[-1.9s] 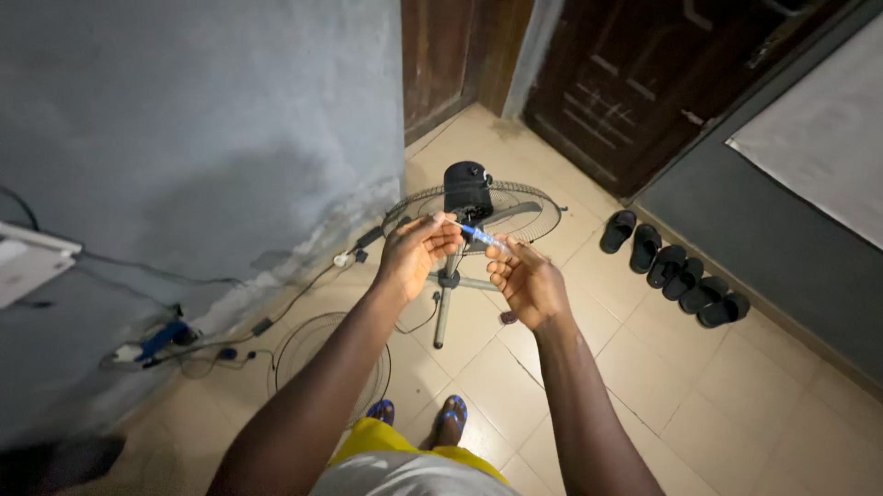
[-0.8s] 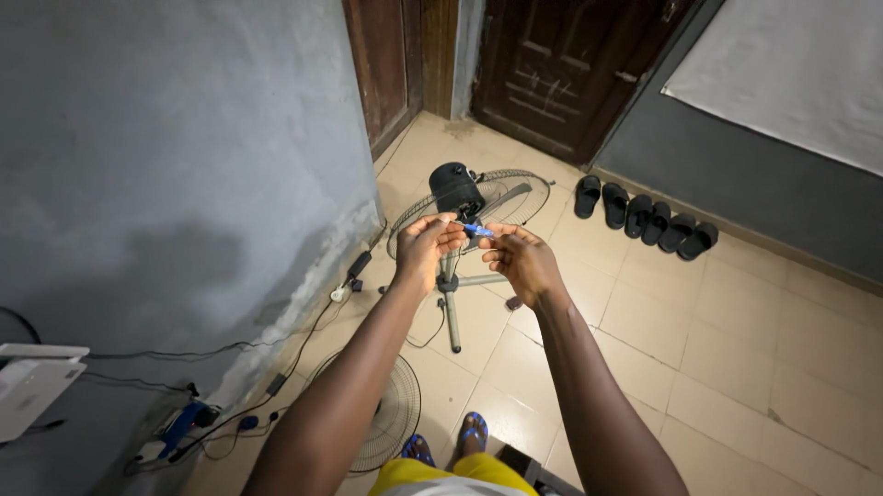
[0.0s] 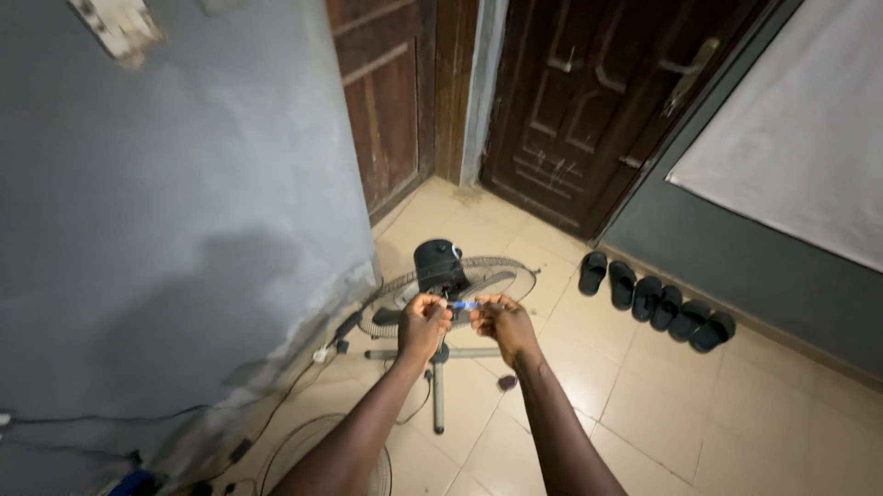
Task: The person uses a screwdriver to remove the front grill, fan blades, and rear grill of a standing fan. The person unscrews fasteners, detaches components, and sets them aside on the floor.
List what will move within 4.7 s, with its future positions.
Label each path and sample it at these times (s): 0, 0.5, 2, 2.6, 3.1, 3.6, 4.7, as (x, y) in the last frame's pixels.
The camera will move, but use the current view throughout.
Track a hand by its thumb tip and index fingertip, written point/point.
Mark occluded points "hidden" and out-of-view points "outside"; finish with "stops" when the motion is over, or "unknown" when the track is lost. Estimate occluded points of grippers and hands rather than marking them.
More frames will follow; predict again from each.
small blue screwdriver: (465, 306) (458, 307) (478, 324) (484, 325) (482, 326) (480, 327) hidden
black three-blade fan rotor: (454, 298) (454, 298) (454, 298) (454, 298) (454, 298) (482, 313) (480, 315)
left hand: (446, 301)/(444, 304) (445, 306)/(443, 306) (474, 311)/(473, 311) (480, 316)/(478, 314) stops
right hand: (488, 302)/(478, 301) (480, 311)/(474, 307) (485, 318)/(476, 320) (488, 314)/(486, 319) stops

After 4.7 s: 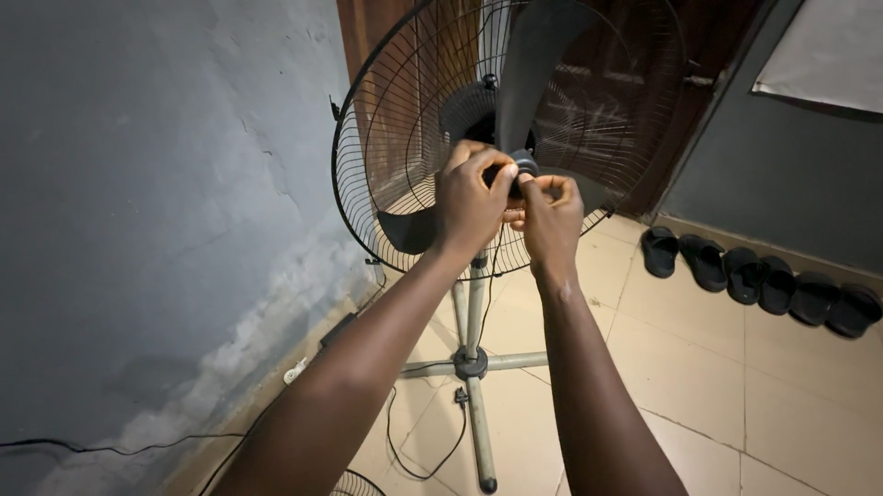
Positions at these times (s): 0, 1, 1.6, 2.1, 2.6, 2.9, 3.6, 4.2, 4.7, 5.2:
small blue screwdriver: hidden (515, 211) (549, 183) (546, 185) (546, 182) (547, 182) (546, 187) (546, 191) (522, 188) (543, 192)
left hand: (509, 166)/(503, 164) (514, 158)/(513, 163) (520, 143)/(496, 130) (495, 159)/(485, 150) (501, 153)/(487, 156) (500, 153)/(488, 155) (501, 158)/(487, 162) (501, 161)/(492, 167) (510, 169)/(499, 166) (506, 169)/(502, 161)
right hand: (528, 176)/(534, 182) (525, 181)/(516, 187) (525, 173)/(539, 172) (521, 172)/(536, 181) (520, 169)/(537, 179) (522, 167)/(537, 177) (512, 176)/(538, 188) (506, 184)/(535, 187) (512, 205)/(532, 183) (510, 188)/(532, 190)

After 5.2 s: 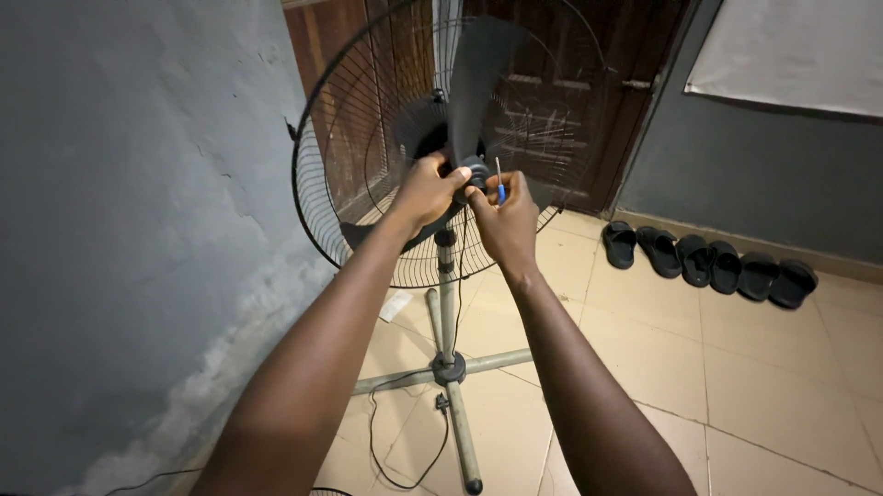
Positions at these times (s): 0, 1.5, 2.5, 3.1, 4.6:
small blue screwdriver: (501, 190) (502, 184) (481, 190) (502, 206) (486, 192)
left hand: (465, 172)/(461, 164) (472, 160)/(461, 179) (479, 160)/(460, 176) (476, 162)/(458, 174) (432, 80)/(386, 39)
right hand: (469, 189)/(490, 190) (471, 183)/(489, 192) (465, 195)/(487, 183) (470, 198)/(490, 198) (461, 198)/(481, 156)

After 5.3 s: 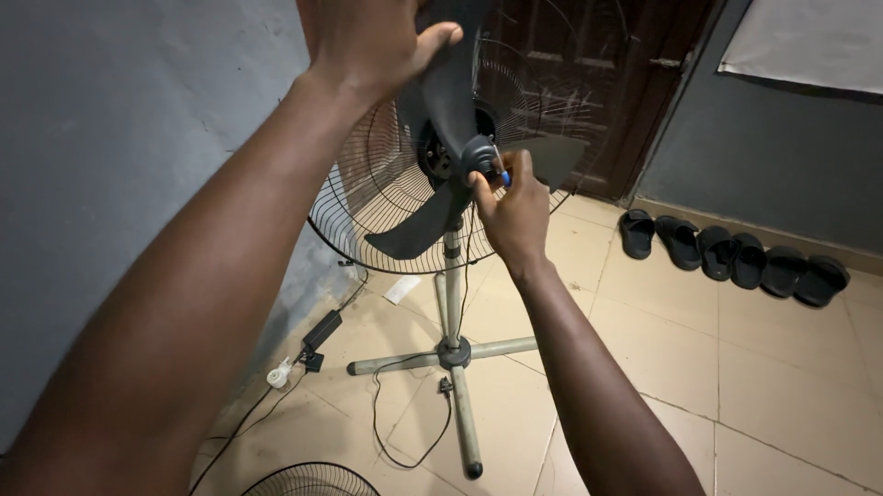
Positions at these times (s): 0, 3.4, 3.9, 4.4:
small blue screwdriver: (504, 175) (512, 181) (499, 180) (549, 167)
round black blade cap: (484, 160) (487, 167) (485, 162) (525, 132)
right hand: (473, 173)/(499, 166) (492, 162)/(491, 198) (479, 168)/(491, 188) (528, 157)/(518, 154)

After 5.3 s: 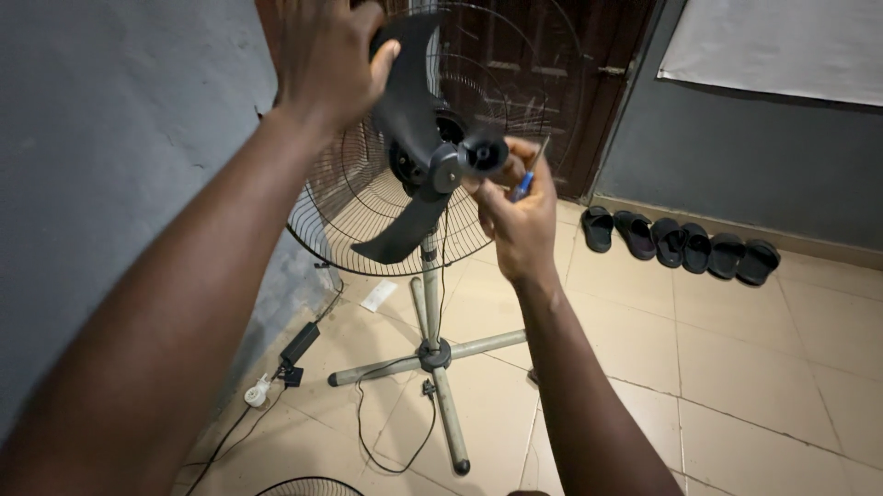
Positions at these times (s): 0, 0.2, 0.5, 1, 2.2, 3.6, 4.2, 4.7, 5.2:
small blue screwdriver: (527, 180) (522, 190) (520, 176) (501, 184) (521, 193) outside outside outside outside
round black blade cap: (483, 153) (477, 171) (470, 165) (468, 181) (463, 195) outside outside outside outside
left hand: (396, 49)/(378, 22) (392, 61)/(386, 2) (448, 202)/(447, 182) (457, 215)/(459, 199) (434, 206)/(448, 198) outside outside outside outside
right hand: (473, 178)/(489, 150) (468, 189)/(488, 173) (462, 184)/(487, 167) (458, 197)/(480, 172) (476, 198)/(476, 186) outside outside outside outside

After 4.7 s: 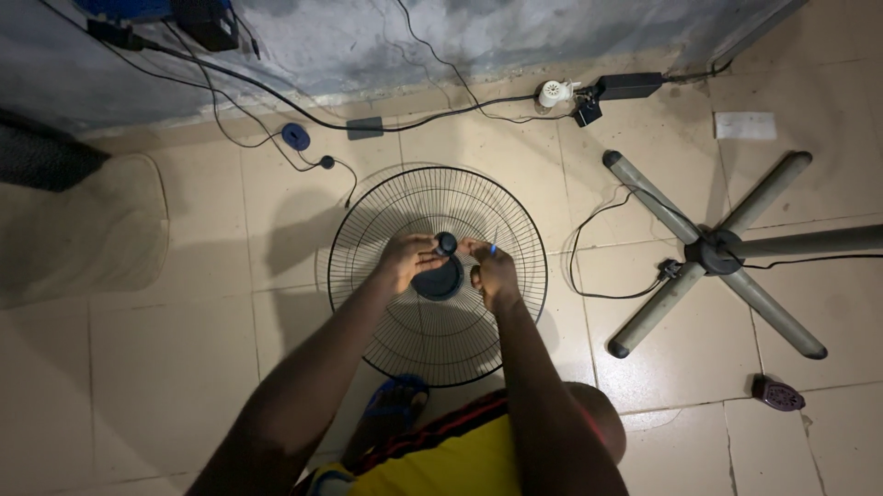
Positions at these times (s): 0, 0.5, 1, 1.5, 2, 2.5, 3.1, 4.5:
small blue screwdriver: (493, 248) (479, 253) (475, 252) (485, 248) (617, 217) outside hidden hidden
round black blade cap: (446, 244) (433, 249) (427, 238) (427, 228) (439, 232) hidden hidden hidden
left hand: (437, 241)/(439, 240) (423, 252)/(427, 249) (417, 244)/(415, 237) (423, 234)/(416, 226) (574, 200)/(572, 181) outside unknown
right hand: (479, 246)/(466, 244) (464, 250)/(457, 245) (457, 249)/(454, 245) (470, 245)/(463, 241) (599, 205)/(580, 191) outside unknown

